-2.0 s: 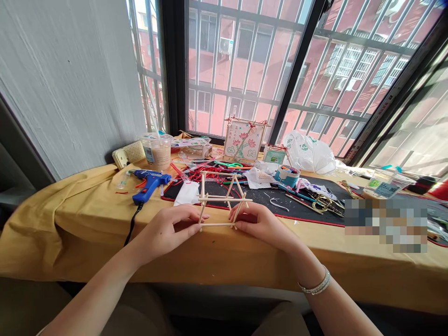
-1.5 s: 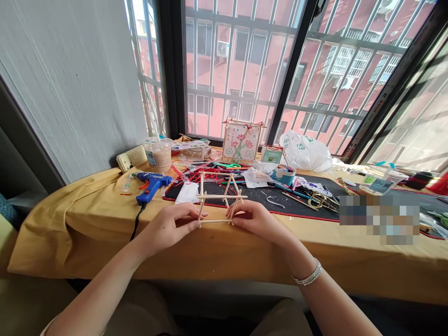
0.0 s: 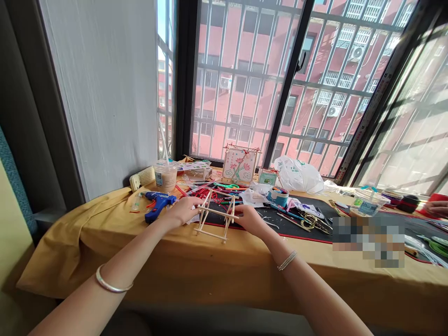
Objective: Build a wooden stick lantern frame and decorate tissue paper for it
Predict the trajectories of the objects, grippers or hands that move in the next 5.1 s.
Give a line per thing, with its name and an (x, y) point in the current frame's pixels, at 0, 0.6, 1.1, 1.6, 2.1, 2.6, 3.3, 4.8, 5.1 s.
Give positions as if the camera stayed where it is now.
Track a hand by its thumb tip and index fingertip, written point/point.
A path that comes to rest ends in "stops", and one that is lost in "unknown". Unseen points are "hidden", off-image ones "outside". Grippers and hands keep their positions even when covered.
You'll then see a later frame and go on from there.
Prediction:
wooden stick lantern frame: (217, 215) (218, 215) (219, 214) (216, 213) (216, 211) (219, 214) (222, 214) (231, 222) (235, 226)
left hand: (207, 208)/(207, 207) (211, 209)/(207, 211) (200, 202)/(200, 202) (202, 212)/(203, 218) (207, 215)/(210, 224) (206, 216)/(207, 224) (209, 214)/(209, 224) (213, 217)/(214, 220) (218, 218)/(218, 222)
right hand: (231, 217)/(226, 218) (226, 216)/(227, 220) (229, 215)/(227, 218) (220, 226)/(215, 228) (214, 215)/(208, 222) (221, 252)/(213, 256) (213, 223)/(209, 230) (255, 250)/(259, 244) (236, 237)/(235, 252)

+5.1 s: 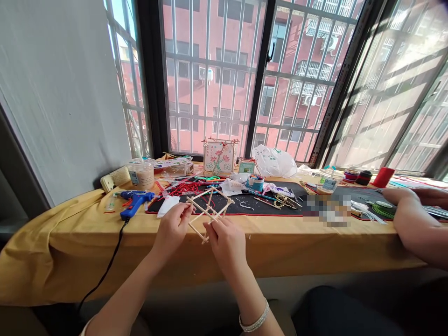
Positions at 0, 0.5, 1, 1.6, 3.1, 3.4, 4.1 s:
wooden stick lantern frame: (209, 212) (197, 212) (190, 217) (168, 225) hidden hidden (101, 317)
left hand: (192, 207)/(194, 211) (181, 204)/(183, 208) (174, 208)/(176, 207) (167, 209)/(166, 214) unknown
right hand: (208, 221)/(209, 234) (233, 216)/(230, 209) (268, 227)/(264, 241) (282, 249)/(278, 245) (211, 273)/(187, 287) (210, 274)/(205, 303) (323, 243)/(318, 241)

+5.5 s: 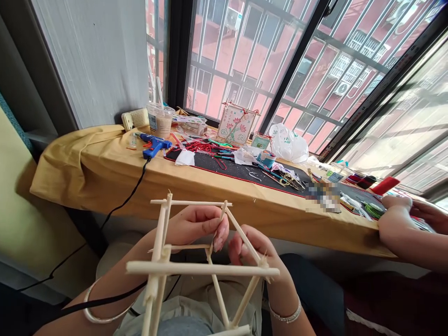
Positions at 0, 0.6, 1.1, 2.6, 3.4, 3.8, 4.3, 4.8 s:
wooden stick lantern frame: (202, 264) (198, 258) (200, 261) (110, 257) (91, 245) (148, 202) (148, 205) (146, 201)
left hand: (225, 223)/(219, 242) (219, 215)/(213, 234) (217, 218)/(211, 237) (197, 223)/(171, 235) (167, 200)/(160, 206) (174, 185)/(172, 193) (169, 188)/(170, 196) (170, 186)/(169, 195)
right hand: (243, 246)/(240, 252) (255, 241)/(242, 240) (204, 243)/(213, 257) (191, 268)/(198, 238) (370, 260)/(366, 262) (225, 262)/(223, 272) (193, 280)/(193, 275) (201, 260)/(202, 255)

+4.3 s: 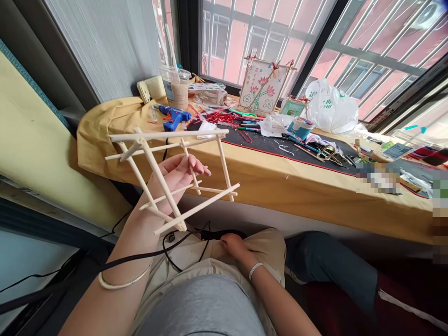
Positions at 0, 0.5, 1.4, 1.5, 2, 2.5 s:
wooden stick lantern frame: (173, 177) (170, 174) (165, 172) (163, 173) (160, 172) (183, 147)
left hand: (192, 159)/(194, 168) (193, 157)/(193, 168) (193, 160)/(193, 168) (193, 160)/(192, 169) (188, 155)/(190, 167) (188, 143)/(197, 149)
right hand: (220, 243)/(220, 240) (226, 228)/(226, 225) (207, 246)/(210, 255) (210, 240)/(210, 246) (229, 222)/(228, 228) (264, 222)/(261, 231)

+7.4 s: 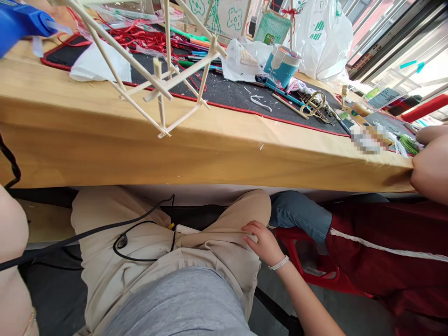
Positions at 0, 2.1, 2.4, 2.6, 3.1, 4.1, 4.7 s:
right hand: (242, 241)/(237, 238) (224, 245)/(226, 252) (217, 224)/(218, 216) (215, 218)/(215, 214) (213, 231)/(213, 235) (215, 232)/(213, 237) (225, 223)/(222, 230)

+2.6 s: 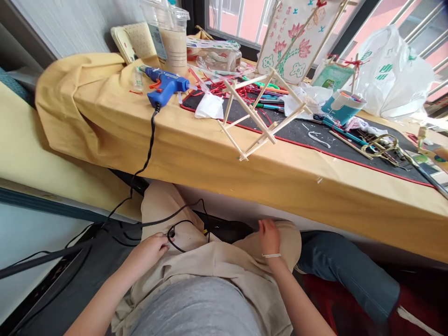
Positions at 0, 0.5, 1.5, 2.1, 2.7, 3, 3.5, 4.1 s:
left hand: (168, 245)/(171, 250) (174, 246)/(179, 248) (162, 239)/(166, 238) (152, 231)/(158, 218) (134, 233)/(141, 226) (132, 242)/(144, 234) (186, 233)/(197, 225) (181, 230)/(187, 228)
right hand: (245, 235)/(246, 230) (242, 247)/(241, 252) (244, 249)/(241, 254) (256, 244)/(252, 250) (255, 246)/(252, 251) (267, 222)/(257, 218) (305, 225)/(284, 207) (209, 236)/(211, 232)

